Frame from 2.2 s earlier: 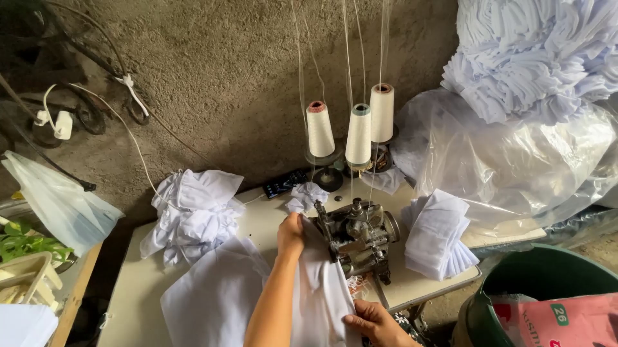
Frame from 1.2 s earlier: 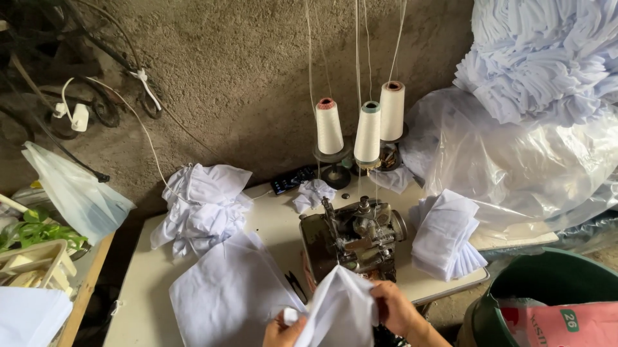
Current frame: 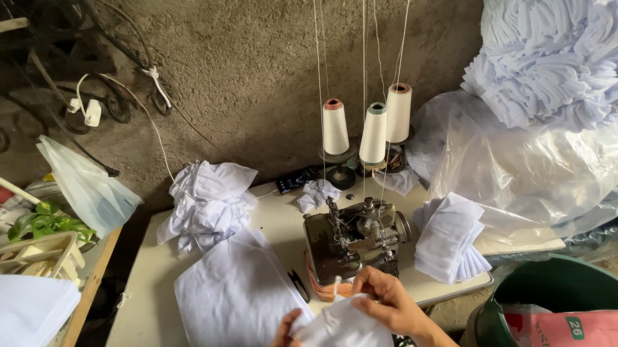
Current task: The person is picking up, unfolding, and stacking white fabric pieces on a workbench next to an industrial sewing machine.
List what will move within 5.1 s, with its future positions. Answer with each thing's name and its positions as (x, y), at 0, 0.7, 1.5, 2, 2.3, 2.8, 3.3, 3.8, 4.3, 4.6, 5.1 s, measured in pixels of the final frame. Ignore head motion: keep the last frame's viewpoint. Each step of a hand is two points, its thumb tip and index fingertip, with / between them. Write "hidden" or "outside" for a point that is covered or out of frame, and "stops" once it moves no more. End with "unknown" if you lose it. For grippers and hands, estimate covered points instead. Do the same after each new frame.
white fabric garment panel: (343, 326) (327, 304) (300, 294) (300, 292) (298, 290) (298, 291) (294, 293) stops
right hand: (356, 304)/(357, 300) (346, 292)/(345, 304) (347, 309)/(341, 300) (345, 314)/(338, 303) (344, 313)/(338, 301) (344, 309)/(338, 300) (344, 309)/(338, 298) (345, 306)/(342, 304) (344, 304)/(341, 301) (344, 306)/(343, 309) (345, 305)/(342, 308)

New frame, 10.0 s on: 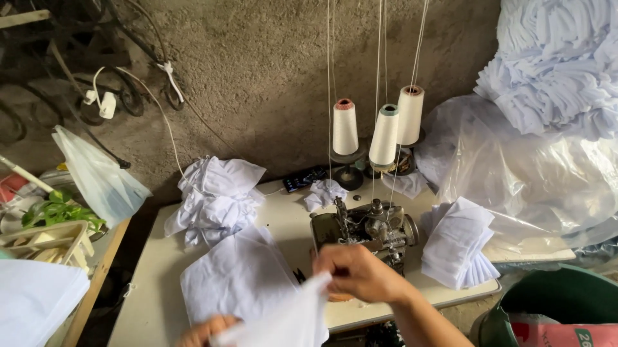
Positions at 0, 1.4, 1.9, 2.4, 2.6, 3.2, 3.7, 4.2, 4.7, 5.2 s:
white fabric garment panel: (285, 320) (258, 307) (259, 301) (256, 313) (266, 320) (317, 307) (293, 310) (300, 305) (320, 317) (320, 317)
left hand: (230, 327)/(227, 310) (299, 323)/(299, 322) (302, 327)/(305, 328) (297, 329)/(299, 340) unknown
right hand: (324, 283)/(318, 278) (303, 326)/(305, 326) (314, 330)/(313, 330) outside/(288, 294) (309, 336)/(301, 332) (355, 308)/(325, 309) (347, 324)/(340, 327) (405, 297)/(401, 284) (474, 230)/(472, 216) (460, 241)/(451, 240)

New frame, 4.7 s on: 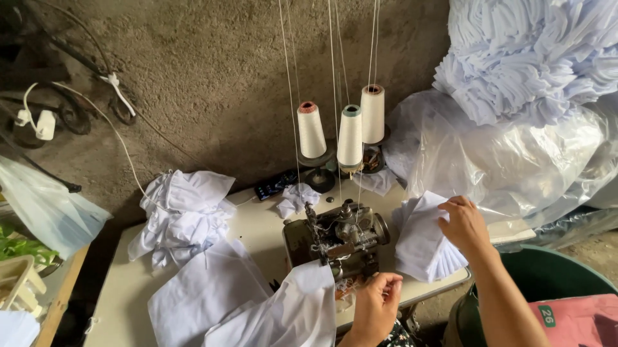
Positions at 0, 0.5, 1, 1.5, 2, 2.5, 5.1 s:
white fabric cuff strip: (425, 231) (424, 236) (393, 310) (335, 300) (329, 316) (327, 306) (331, 300)
left hand: (399, 283)/(402, 280) (402, 277)/(397, 260) (400, 294)/(398, 289) (311, 268)/(312, 265) (312, 274)/(303, 285) (306, 262)/(306, 261) (331, 305)/(334, 318)
right hand: (441, 220)/(439, 207) (427, 233)/(419, 232) (373, 242)/(357, 225) (360, 330)/(356, 327) outside (352, 346)/(351, 346) outside/(353, 342)

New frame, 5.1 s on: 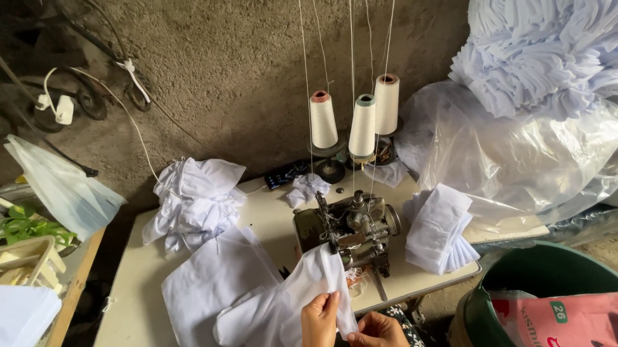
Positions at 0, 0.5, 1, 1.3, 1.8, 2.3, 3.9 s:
white fabric garment panel: (288, 304) (291, 306) (287, 301) (283, 300) (286, 292) (287, 287) (277, 299)
white fabric cuff strip: (338, 289) (339, 293) (342, 290) (336, 281) (329, 261) (320, 246) (302, 232)
left hand: (337, 295)/(339, 307) (323, 324)/(328, 299) (340, 285)/(343, 271) (333, 280)/(343, 266) (336, 285)/(341, 270) (341, 282)/(342, 266) (328, 249)/(327, 246)
right hand: (350, 336)/(358, 332) (345, 315)/(343, 315) (352, 284)/(342, 278) (352, 286)/(340, 276) (352, 278)/(341, 268) (351, 282)/(343, 274) (357, 308)/(349, 288)

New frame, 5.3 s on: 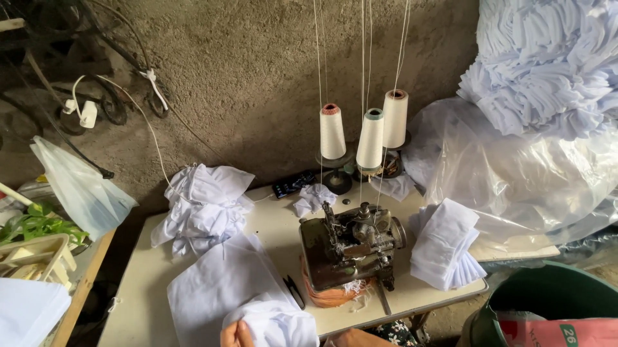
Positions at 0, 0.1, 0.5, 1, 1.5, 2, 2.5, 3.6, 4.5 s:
white fabric garment panel: (273, 323) (279, 325) (316, 329) (311, 326) (327, 329) (279, 331) (320, 311) (312, 308) (312, 308)
white fabric cuff strip: (444, 239) (444, 239) (444, 239) (444, 239) (444, 239) (444, 239) (444, 239) (447, 233) (475, 224)
left hand: (241, 322)/(243, 322) (257, 315)/(261, 311) (297, 341)/(282, 342) (301, 304)/(305, 294) (330, 334)/(318, 319) (226, 300)/(235, 298) (336, 274)/(327, 267) (406, 277)/(407, 272) (419, 269)/(422, 255)

